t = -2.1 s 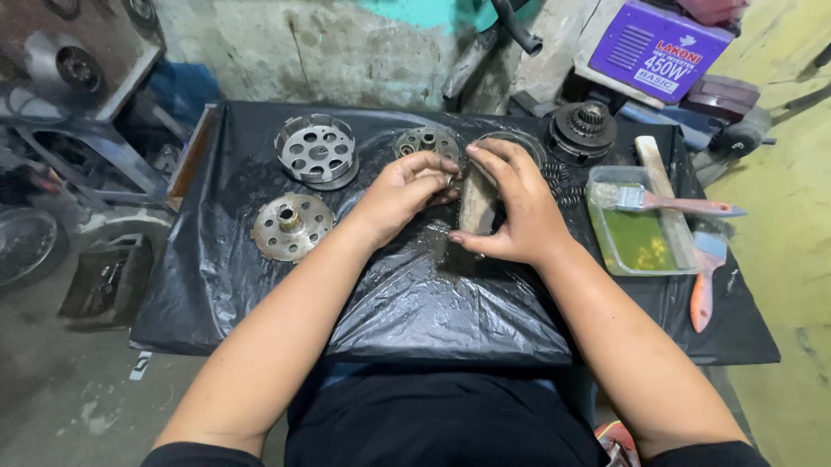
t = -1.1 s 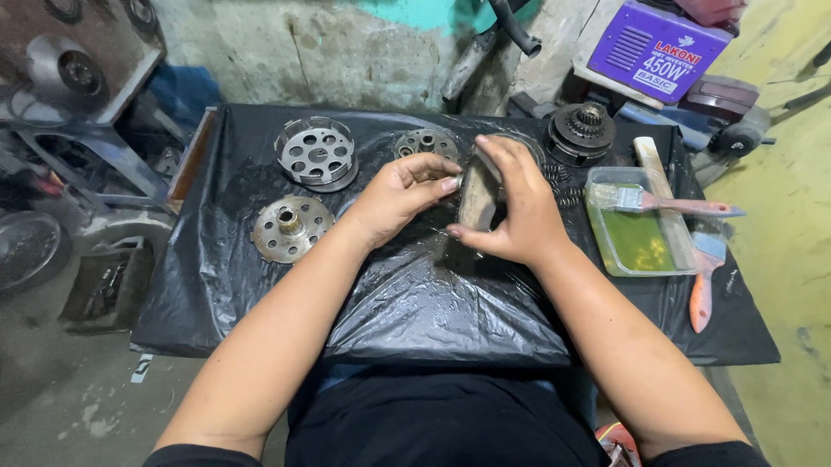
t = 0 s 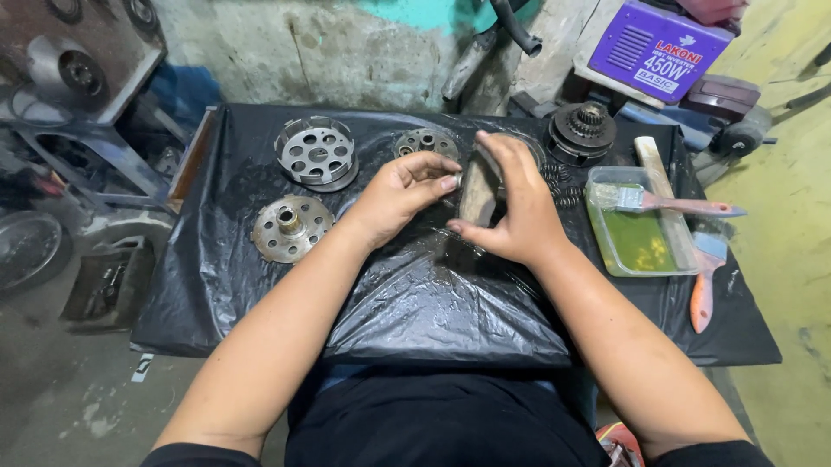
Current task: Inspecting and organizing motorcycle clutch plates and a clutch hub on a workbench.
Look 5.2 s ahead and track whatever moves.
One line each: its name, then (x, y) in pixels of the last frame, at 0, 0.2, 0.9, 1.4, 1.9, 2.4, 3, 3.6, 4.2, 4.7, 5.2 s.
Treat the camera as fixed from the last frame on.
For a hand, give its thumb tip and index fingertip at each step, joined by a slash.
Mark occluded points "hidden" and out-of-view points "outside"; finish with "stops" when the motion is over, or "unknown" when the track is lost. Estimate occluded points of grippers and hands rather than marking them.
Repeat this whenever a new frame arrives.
wooden scrub brush: (479, 191) (472, 206) (484, 178) (477, 200) (470, 202) (472, 199) (482, 186) (477, 189) (465, 210) (469, 207) (472, 202)
right hand: (447, 225)/(482, 136) (444, 246)/(468, 149) (450, 213)/(491, 126) (446, 238)/(473, 145) (440, 243)/(466, 146) (442, 238)/(468, 147) (450, 216)/(485, 132) (448, 224)/(478, 134) (437, 248)/(461, 149) (442, 247)/(465, 150) (444, 240)/(469, 145)

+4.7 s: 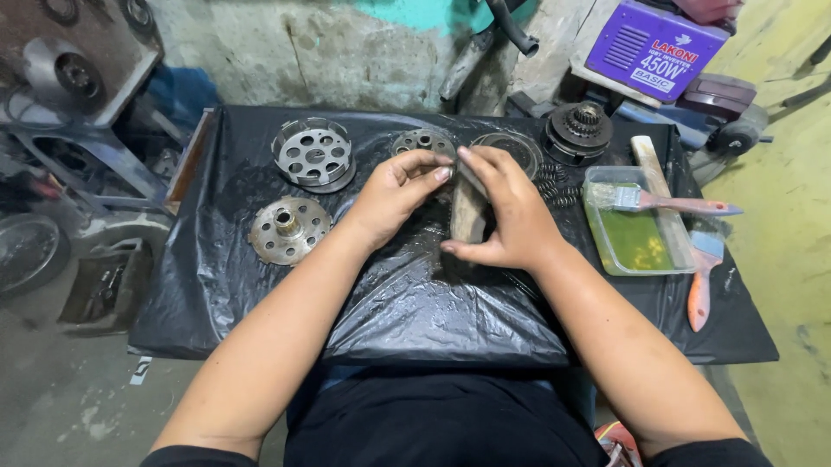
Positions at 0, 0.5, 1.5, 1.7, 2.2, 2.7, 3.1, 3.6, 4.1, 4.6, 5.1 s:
wooden scrub brush: (467, 208) (471, 203) (472, 195) (472, 197) (474, 196) (477, 196) (476, 193) (478, 191) (477, 193) (481, 188) (486, 180)
left hand: (447, 168)/(450, 155) (449, 175)/(453, 160) (449, 175)/(451, 158) (452, 177)/(456, 161) (452, 175)/(456, 161) (452, 177)/(456, 161) (453, 177)/(456, 160) (454, 175)/(455, 159) (453, 175)/(455, 163) (463, 168)/(463, 159) (473, 157)/(473, 150)
right hand: (441, 248)/(463, 151) (443, 240)/(467, 146) (446, 228)/(469, 139) (448, 232)/(471, 140) (449, 233)/(471, 138) (450, 234)/(473, 140) (451, 231)/(473, 138) (452, 230)/(474, 136) (451, 230)/(473, 138) (454, 226)/(480, 134) (456, 215)/(493, 124)

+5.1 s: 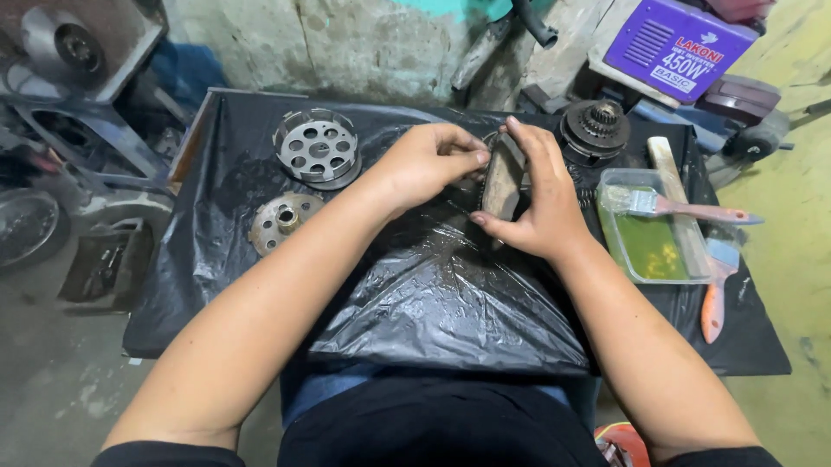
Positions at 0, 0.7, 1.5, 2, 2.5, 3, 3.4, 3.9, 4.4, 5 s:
wooden scrub brush: (501, 182) (495, 190) (498, 191) (493, 201) (489, 202) (495, 191) (490, 193) (496, 189) (501, 188) (490, 202)
left hand: (487, 155)/(487, 147) (475, 159)/(477, 149) (477, 170)/(481, 153) (477, 172)/(478, 152) (476, 168)/(477, 145) (480, 174)/(481, 154) (476, 174)/(479, 157) (477, 175)/(480, 158) (479, 178)/(482, 161) (470, 157)/(472, 146)
right hand: (466, 216)/(512, 122) (461, 232)/(505, 129) (463, 233)/(509, 132) (459, 242)/(496, 142) (457, 238)/(500, 143) (458, 227)/(507, 137) (457, 231)/(500, 174) (459, 224)/(502, 166) (462, 221)/(506, 164) (457, 237)/(489, 172)

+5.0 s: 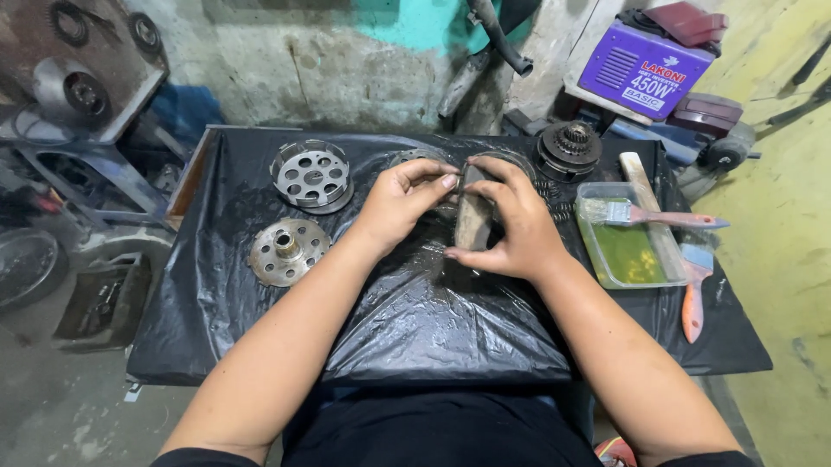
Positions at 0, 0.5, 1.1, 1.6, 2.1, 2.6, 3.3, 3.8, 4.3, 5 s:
right hand: (445, 251)/(470, 190) (439, 259)/(462, 192) (444, 249)/(473, 181) (445, 243)/(479, 170) (447, 238)/(483, 164) (445, 237)/(484, 163) (442, 246)/(471, 169) (444, 244)/(479, 164) (447, 235)/(483, 157) (443, 238)/(469, 161)

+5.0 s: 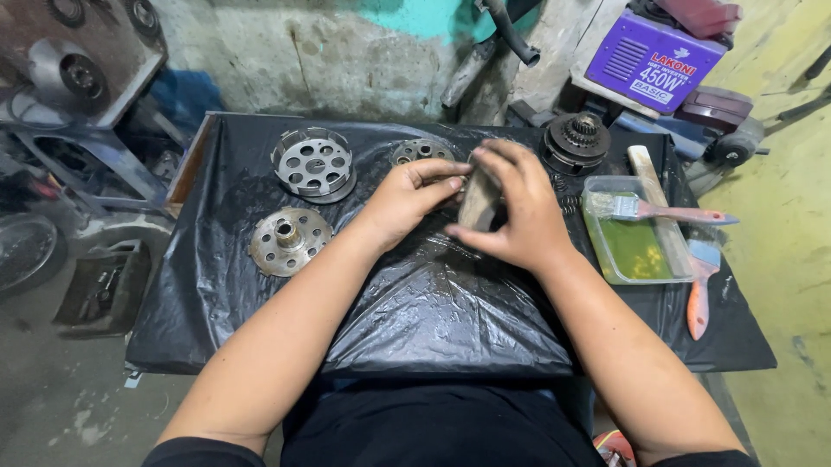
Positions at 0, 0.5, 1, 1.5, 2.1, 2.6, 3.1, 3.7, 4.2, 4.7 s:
wooden scrub brush: (479, 197) (506, 175) (505, 175) (515, 170) stops
small metal nut: (464, 180) (415, 155) (405, 161) (406, 164) hidden hidden hidden hidden hidden hidden
left hand: (461, 181)/(469, 164) (411, 150)/(426, 142) (398, 162)/(410, 150) (397, 161)/(410, 149) (405, 167)/(411, 156) stops
right hand: (448, 230)/(476, 151) (468, 200)/(519, 130) (466, 201)/(519, 129) (474, 192)/(532, 121) (475, 193)/(534, 122) (472, 195)/(528, 123) (470, 198)/(526, 126) (467, 199)/(525, 127) (468, 202)/(524, 127) (471, 198)/(530, 122)

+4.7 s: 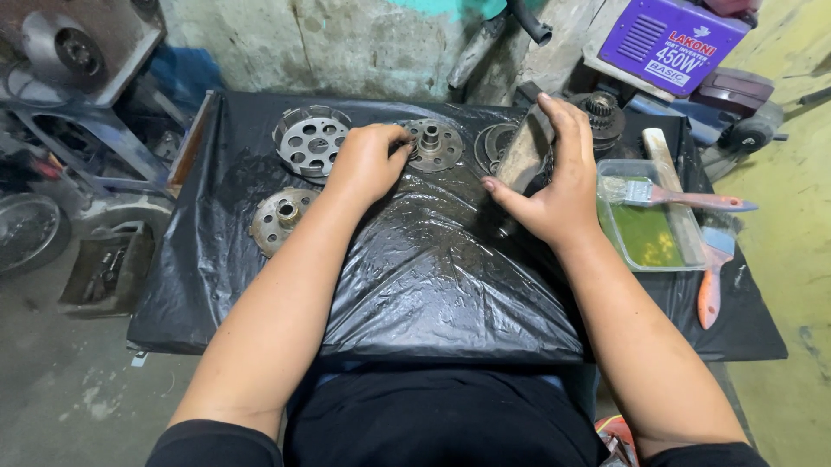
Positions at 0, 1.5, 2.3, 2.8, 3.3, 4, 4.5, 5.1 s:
wooden scrub brush: (523, 150) (575, 139) (540, 153) (522, 166) (518, 168) (521, 168) stops
left hand: (407, 147)/(411, 137) (407, 147)/(410, 141) (401, 146)/(410, 138) (404, 138)/(415, 120) (399, 131)/(417, 114) (390, 138)/(411, 107) (389, 139)/(410, 106) (398, 133)/(417, 107)
right hand: (479, 179)/(543, 99) (630, 110)/(569, 111) (514, 154)/(520, 147) (503, 176)/(509, 154) (500, 178)/(505, 159) (504, 174)/(516, 156) (506, 169)/(516, 163) (507, 164)/(512, 156)

